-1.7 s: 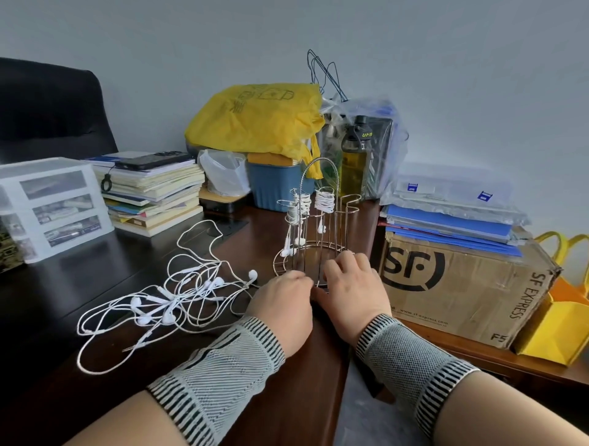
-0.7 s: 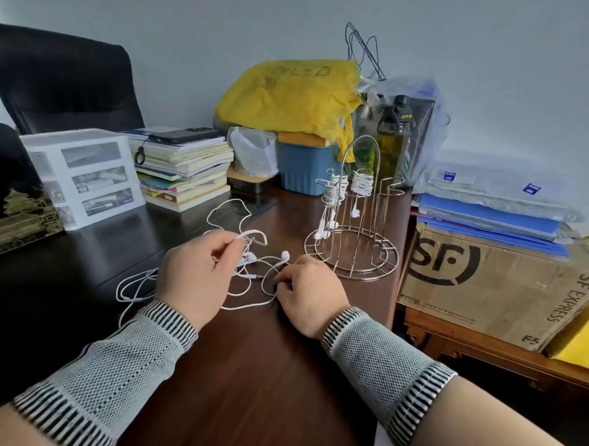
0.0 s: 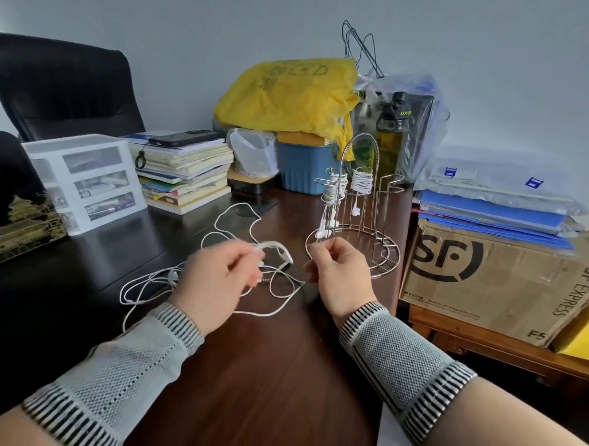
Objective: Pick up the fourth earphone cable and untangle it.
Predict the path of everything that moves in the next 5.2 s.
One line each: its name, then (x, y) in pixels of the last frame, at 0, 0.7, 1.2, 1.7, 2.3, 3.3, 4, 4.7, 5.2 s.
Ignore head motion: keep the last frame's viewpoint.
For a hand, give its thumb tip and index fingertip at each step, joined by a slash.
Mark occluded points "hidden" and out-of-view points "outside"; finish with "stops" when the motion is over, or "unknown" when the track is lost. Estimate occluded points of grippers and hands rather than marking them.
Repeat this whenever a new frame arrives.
white earphone cable: (270, 246) (198, 250) (237, 222) (283, 242) (356, 216) (344, 164) (352, 201) (375, 268) (386, 258)
left hand: (258, 249)/(264, 262) (175, 219)/(190, 222) (231, 206)/(241, 209) (265, 225)/(263, 225) (361, 202)/(349, 205) (327, 197)/(340, 206) (321, 228)/(316, 234) (367, 272)/(359, 294) (380, 266)/(367, 290)
right hand: (311, 245)/(312, 258) (280, 274)/(278, 277) (251, 276)/(267, 237) (319, 260)/(307, 273) (358, 219)/(352, 241) (385, 103)/(376, 109) (375, 170)/(364, 165) (381, 243)/(375, 254) (393, 251)/(387, 277)

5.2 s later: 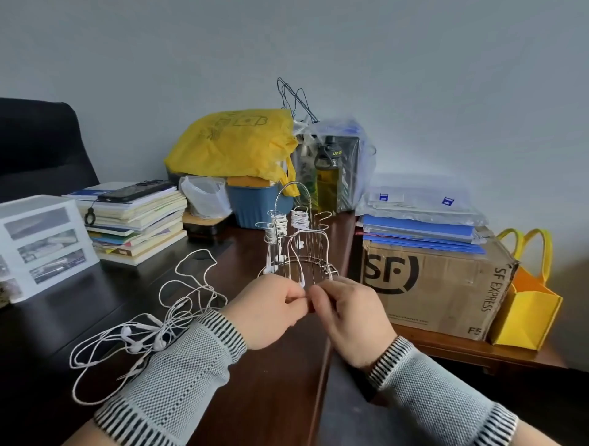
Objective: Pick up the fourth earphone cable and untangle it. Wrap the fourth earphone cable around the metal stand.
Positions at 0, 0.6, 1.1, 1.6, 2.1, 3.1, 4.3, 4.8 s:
white earphone cable: (313, 290) (316, 306) (324, 285) (320, 294) (325, 272) (321, 263) stops
left hand: (308, 298)/(295, 321) (311, 298)/(301, 319) (315, 304)/(308, 326) (287, 289)/(279, 310) (256, 273)/(254, 291) (249, 267)/(249, 277) (307, 255)/(314, 258) (279, 248)/(278, 247)
right hand: (311, 286)/(314, 307) (316, 307)/(305, 310) (314, 323)/(299, 295) (344, 311)/(338, 289) (370, 266)/(363, 289) (376, 262)/(368, 269) (324, 248)/(312, 261) (337, 265)/(343, 274)

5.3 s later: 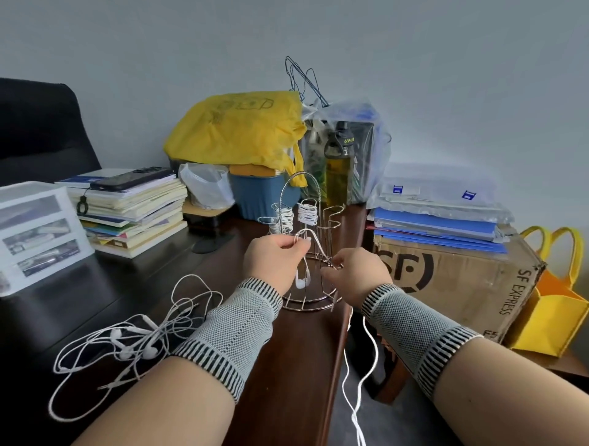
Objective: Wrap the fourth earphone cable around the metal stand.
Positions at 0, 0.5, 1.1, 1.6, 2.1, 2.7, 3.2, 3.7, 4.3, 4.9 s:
white earphone cable: (318, 244) (314, 231) (300, 269) (311, 260) (308, 248) (309, 247) (314, 258) (311, 259) (318, 258) (311, 243)
left hand: (306, 236)/(307, 244) (290, 251)/(298, 261) (291, 240)/(322, 251) (301, 266)/(313, 255) (280, 247)/(284, 233) (300, 230)/(291, 234) (303, 255)/(312, 271) (296, 257)/(303, 265) (300, 258)/(306, 256) (301, 257)/(301, 242)
right hand: (324, 264)/(331, 262) (331, 229)/(333, 251) (301, 293)/(292, 296) (335, 259)/(332, 275) (334, 248)/(335, 266) (325, 248)/(332, 267) (323, 261)/(328, 276) (323, 263)/(336, 274) (341, 260)/(346, 276) (323, 202)/(328, 218)

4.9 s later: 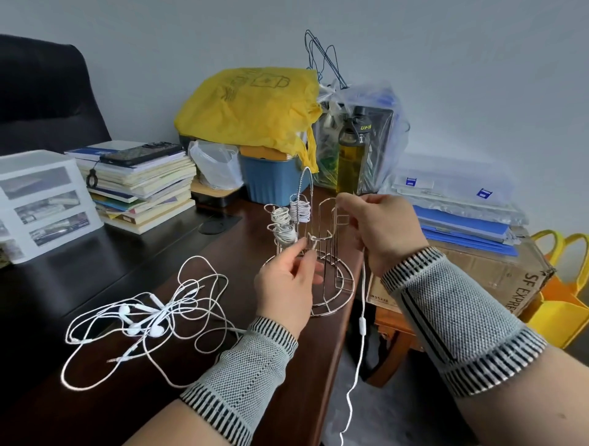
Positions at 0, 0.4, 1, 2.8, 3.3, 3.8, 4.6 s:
white earphone cable: (320, 237) (317, 238) (316, 235) (351, 364) (326, 241) (328, 240) (330, 237)
left hand: (309, 250)/(310, 234) (306, 246)/(315, 239) (302, 251)/(314, 253) (303, 262)/(318, 266) (316, 246)/(323, 248) (319, 258)/(317, 253) (325, 263)/(331, 267)
right hand: (336, 196)/(340, 213) (325, 202)/(328, 221) (302, 259)/(303, 260) (310, 235)/(308, 239) (342, 260)/(338, 266) (352, 250)/(350, 259) (345, 204)/(358, 215)

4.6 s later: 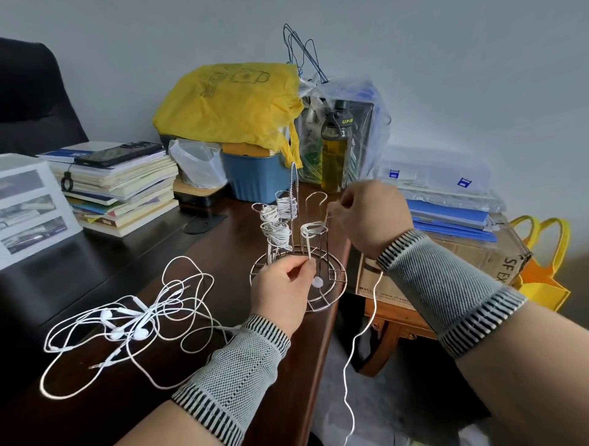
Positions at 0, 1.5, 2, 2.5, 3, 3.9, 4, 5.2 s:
left hand: (310, 257)/(316, 260) (314, 256)/(307, 235) (309, 239)/(317, 251) (306, 237)/(311, 252) (307, 234)/(312, 258) (308, 238)/(312, 253) (309, 239)/(313, 251) (308, 240)/(314, 248)
right hand: (327, 197)/(340, 207) (326, 247)/(319, 246) (317, 254)/(317, 258) (351, 242)/(359, 253) (289, 211)/(306, 216) (332, 237)/(326, 242) (336, 236)/(332, 242) (316, 205)/(323, 211)

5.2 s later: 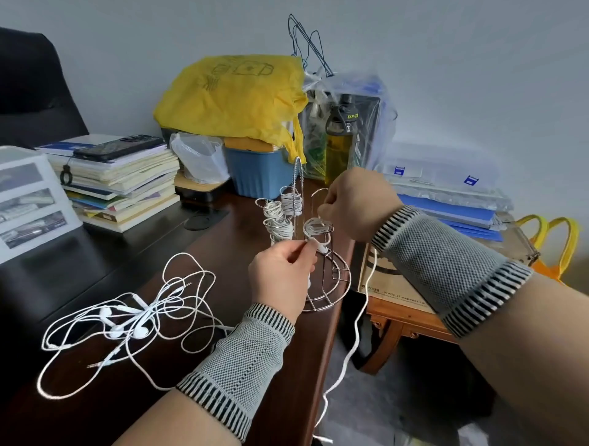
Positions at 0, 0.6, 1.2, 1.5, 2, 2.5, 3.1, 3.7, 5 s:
white earphone cable: (318, 231) (311, 228) (310, 232) (308, 232) (310, 232) (320, 229) (311, 234) (305, 235) (312, 237)
metal wire stand: (307, 238) (307, 238) (307, 238) (304, 240) (307, 241) (309, 225) (309, 243) stops
left hand: (313, 238)/(319, 246) (310, 247)/(315, 252) (304, 234)/(310, 252) (297, 244)/(305, 256) (303, 249)/(297, 279) (315, 237)/(322, 246) (292, 215)/(283, 250) (273, 235)/(289, 251) (320, 277)/(317, 287)
right hand: (322, 202)/(329, 209) (320, 259)/(326, 260) (351, 245)/(329, 244) (329, 249)/(327, 243) (330, 243)/(327, 245) (332, 235)/(330, 244) (325, 221)/(326, 239) (315, 223)/(321, 245) (321, 240)/(318, 240)

